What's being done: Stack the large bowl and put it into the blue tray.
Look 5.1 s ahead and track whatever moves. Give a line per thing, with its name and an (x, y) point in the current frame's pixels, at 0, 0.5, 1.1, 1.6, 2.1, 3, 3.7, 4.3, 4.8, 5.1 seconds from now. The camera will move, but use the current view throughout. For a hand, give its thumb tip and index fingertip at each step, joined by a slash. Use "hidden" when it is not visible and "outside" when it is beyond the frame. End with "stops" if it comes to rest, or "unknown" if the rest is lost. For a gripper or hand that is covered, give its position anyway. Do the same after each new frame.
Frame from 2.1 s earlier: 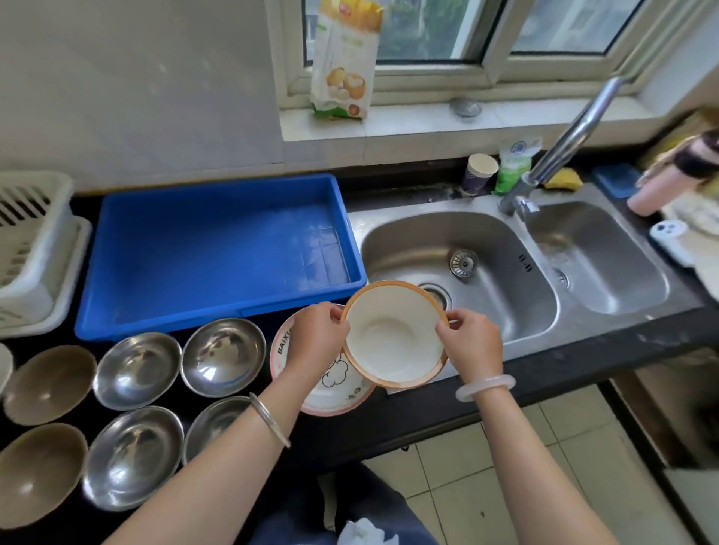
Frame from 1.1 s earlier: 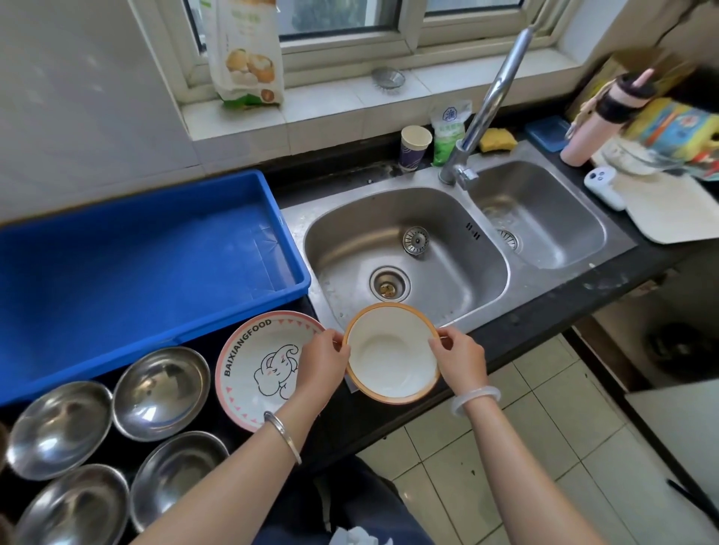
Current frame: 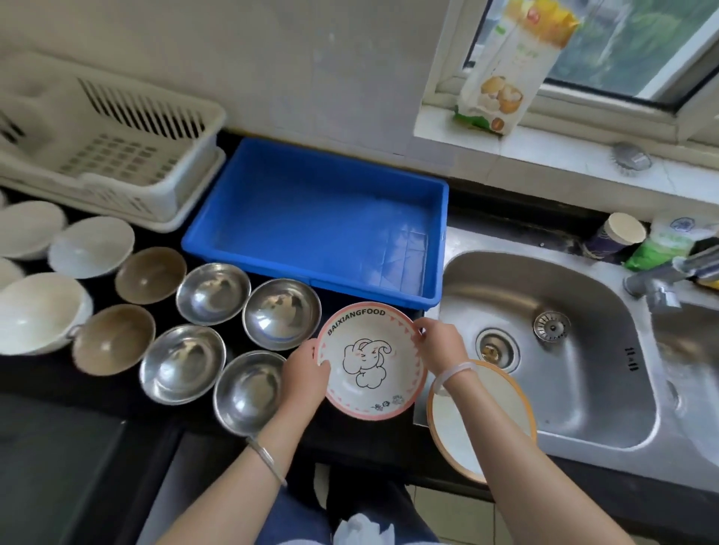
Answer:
orange-rimmed large bowl: (481, 423) (481, 423) (481, 423) (481, 423) (481, 423) (481, 423) (481, 423) (484, 420) (430, 329) (337, 245)
pink-rimmed elephant bowl: (371, 361) (345, 308) (278, 203) (276, 207) (273, 202) (266, 177) (266, 194) stops
left hand: (323, 361)/(326, 346) (284, 300)/(286, 296) (240, 215)/(245, 206) (239, 215)/(247, 206) (247, 226)/(238, 218) (245, 205)/(245, 200) (353, 278)/(360, 273) (438, 398)/(444, 375) (381, 305)/(379, 309) (297, 241)/(303, 243)
right hand: (418, 332)/(408, 331) (399, 284)/(394, 283) (332, 218)/(335, 212) (323, 222)/(325, 220) (307, 232)/(312, 229) (300, 205)/(304, 204) (401, 272)/(392, 267) (528, 418)/(524, 407) (481, 327)/(479, 321) (398, 250)/(399, 244)

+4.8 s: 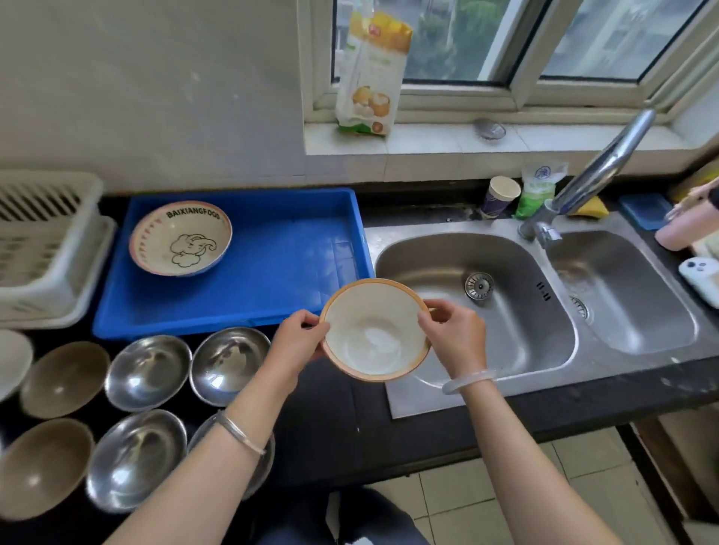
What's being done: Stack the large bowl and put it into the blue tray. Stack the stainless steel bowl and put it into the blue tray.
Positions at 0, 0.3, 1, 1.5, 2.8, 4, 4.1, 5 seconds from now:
orange-rimmed large bowl: (375, 330) (282, 285) (177, 227) stops
stainless steel bowl: (230, 366) (230, 366) (230, 366) (230, 366) (231, 366) (261, 373) (261, 373) (253, 365)
stainless steel bowl: (236, 455) (236, 455) (236, 455) (236, 455) (236, 455) (254, 367) (255, 368) (260, 357)
left hand: (327, 322)/(326, 327) (224, 290)/(231, 289) (132, 239)/(138, 228) (139, 248)/(141, 232) (198, 421)/(198, 407) (208, 368)/(210, 364) (214, 368)/(215, 364) (221, 362)/(218, 356)
right hand: (419, 310)/(416, 306) (326, 266)/(325, 261) (215, 209)/(216, 204) (218, 215)/(217, 211) (271, 352)/(273, 343) (292, 343)/(284, 349) (289, 346)/(285, 346) (287, 344)/(285, 341)

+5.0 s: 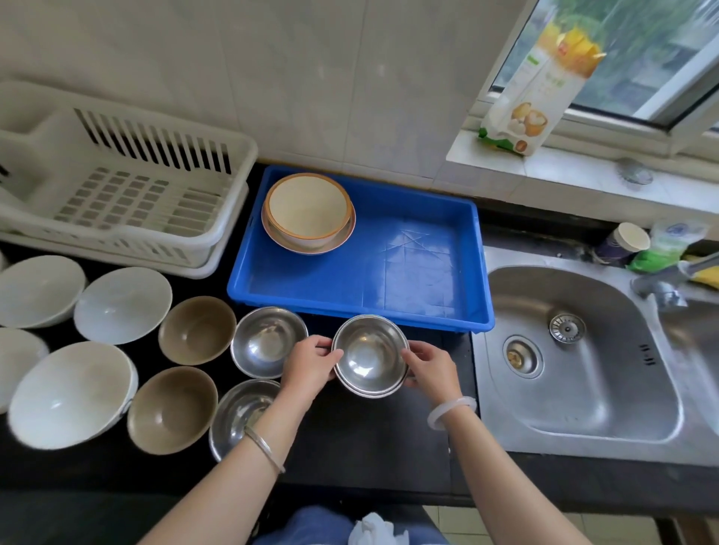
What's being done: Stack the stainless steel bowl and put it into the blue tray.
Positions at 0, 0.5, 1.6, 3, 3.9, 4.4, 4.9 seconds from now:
stainless steel bowl: (371, 363) (393, 271) (386, 225) (391, 233) stops
stainless steel bowl: (370, 354) (390, 267) (382, 221) (391, 225) stops
stainless steel bowl: (268, 342) (268, 342) (268, 342) (268, 342) (312, 345) (333, 361) (321, 372)
stainless steel bowl: (240, 418) (240, 418) hidden (264, 419) (277, 420) (300, 378) (318, 365)
left hand: (339, 351)/(333, 344) (362, 257)/(358, 253) (370, 238)/(367, 238) (252, 425)/(241, 403) (242, 447)/(230, 421) (267, 398)/(262, 371) (289, 381)/(277, 359)
right hand: (402, 349)/(398, 345) (423, 262)/(420, 261) (410, 226)/(408, 228) (309, 340)/(318, 323) (343, 355)/(336, 340) (351, 362)/(342, 349) (346, 346)/(342, 339)

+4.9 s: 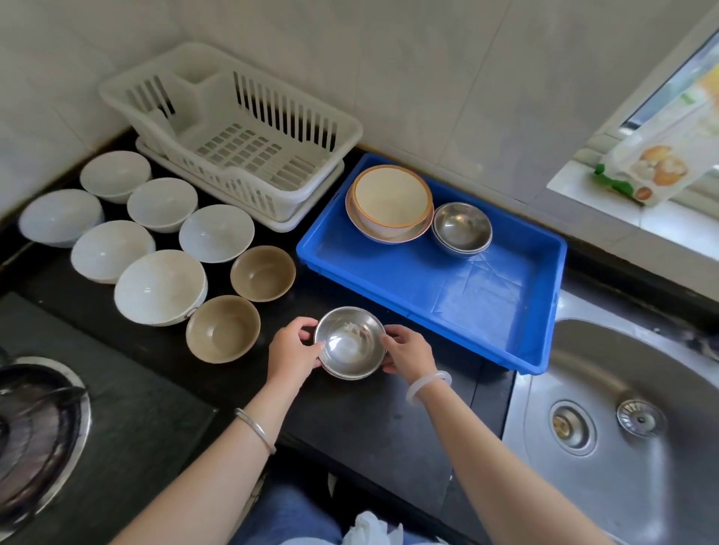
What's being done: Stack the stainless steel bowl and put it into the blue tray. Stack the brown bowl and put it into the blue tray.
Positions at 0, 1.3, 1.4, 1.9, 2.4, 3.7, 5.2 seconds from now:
stainless steel bowl: (351, 347) (473, 223) (470, 224) (465, 225) stops
stainless steel bowl: (351, 342) (473, 219) (471, 219) stops
brown bowl: (263, 273) (263, 273) (263, 273) (263, 273) (263, 273) (261, 267) (338, 274)
brown bowl: (222, 328) (222, 328) (222, 328) (222, 328) (222, 328) (235, 331) (339, 282)
left hand: (321, 343)/(317, 320) (449, 217)/(448, 213) (447, 218)/(447, 215) (450, 228)/(441, 210) (441, 237)/(436, 219) (213, 356)/(194, 338) (308, 276)/(309, 271)
right hand: (382, 333)/(380, 326) (504, 228)/(495, 228) (502, 226)/(493, 227) (497, 231)/(492, 226) (499, 233)/(496, 229) (297, 275)/(287, 270) (372, 280)/(367, 275)

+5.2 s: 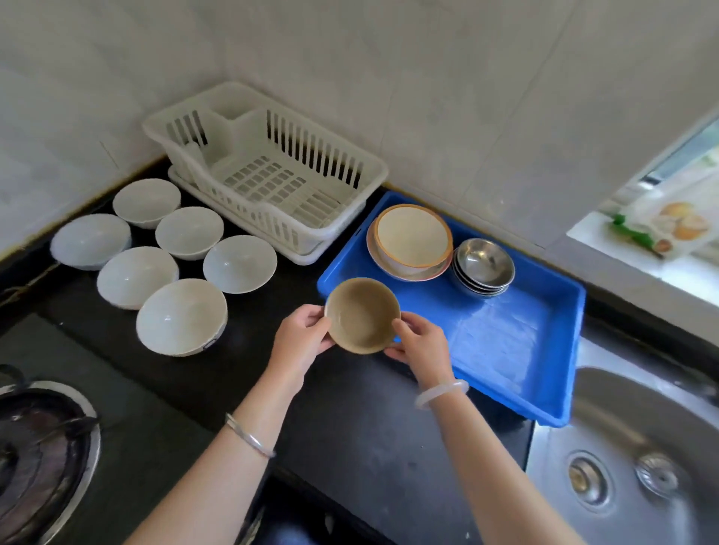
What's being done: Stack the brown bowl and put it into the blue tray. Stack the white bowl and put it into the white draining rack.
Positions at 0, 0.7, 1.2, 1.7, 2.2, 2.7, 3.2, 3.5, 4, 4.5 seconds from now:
brown bowl: (362, 315) (526, 329) (531, 304) (531, 296) stops
brown bowl: (362, 321) (526, 334) (531, 308) stops
white bowl with dark pattern: (182, 317) (182, 317) (182, 317) (182, 317) (182, 317) (182, 317) (195, 318) (199, 318) (198, 326) (197, 327)
white bowl: (239, 264) (239, 264) (239, 264) (239, 264) (239, 264) (239, 264) (244, 264) (245, 262) (196, 276) (180, 311)
left hand: (332, 315)/(334, 310) (505, 329)/(503, 321) (514, 313)/(508, 307) (515, 305)/(510, 301) (505, 310)/(499, 303) (336, 311)/(328, 292) (174, 344)/(142, 320) (171, 344)/(135, 328) (158, 344)/(148, 323) (153, 337)/(148, 324)
right hand: (395, 321)/(389, 315) (543, 356)/(537, 349) (543, 331)/(543, 324) (544, 320)/(544, 314) (551, 325)/(549, 322) (392, 310)/(380, 308) (264, 275)/(268, 276) (273, 277)/(269, 271) (234, 277)/(221, 275) (219, 295)/(210, 297)

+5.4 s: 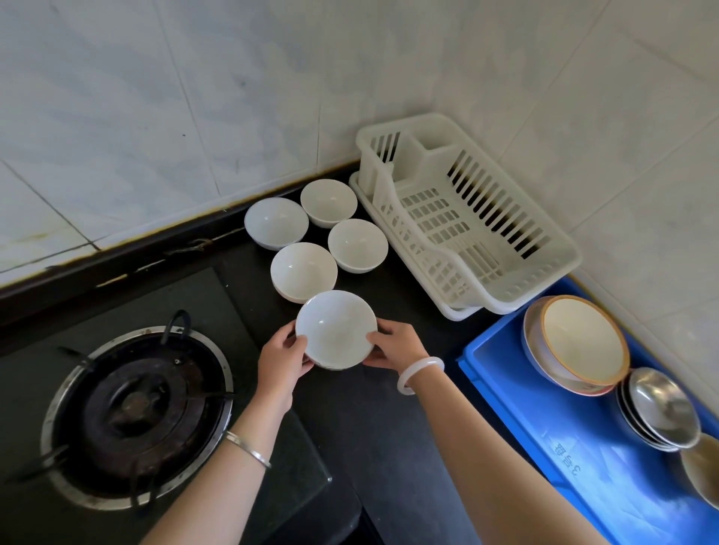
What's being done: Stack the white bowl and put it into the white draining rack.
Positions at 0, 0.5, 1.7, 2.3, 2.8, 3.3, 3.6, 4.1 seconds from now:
white bowl with dark pattern: (335, 335) (414, 237) (443, 209) stops
white bowl: (336, 328) (411, 226) (444, 189) stops
white bowl: (357, 245) (357, 245) (357, 245) (357, 245) (357, 245) (357, 245) (359, 246) (318, 248)
left hand: (303, 335)/(299, 317) (378, 227)/(373, 215) (423, 187)/(424, 182) (425, 182)/(423, 186) (404, 188)/(401, 185) (294, 283)/(277, 255) (286, 286)/(265, 265) (266, 272)/(273, 263)
right hand: (367, 337)/(362, 319) (450, 233)/(449, 222) (467, 200)/(461, 200) (471, 190)/(471, 193) (448, 181)/(436, 187) (374, 259)/(378, 257) (380, 265)/(374, 255) (347, 251)/(342, 247)

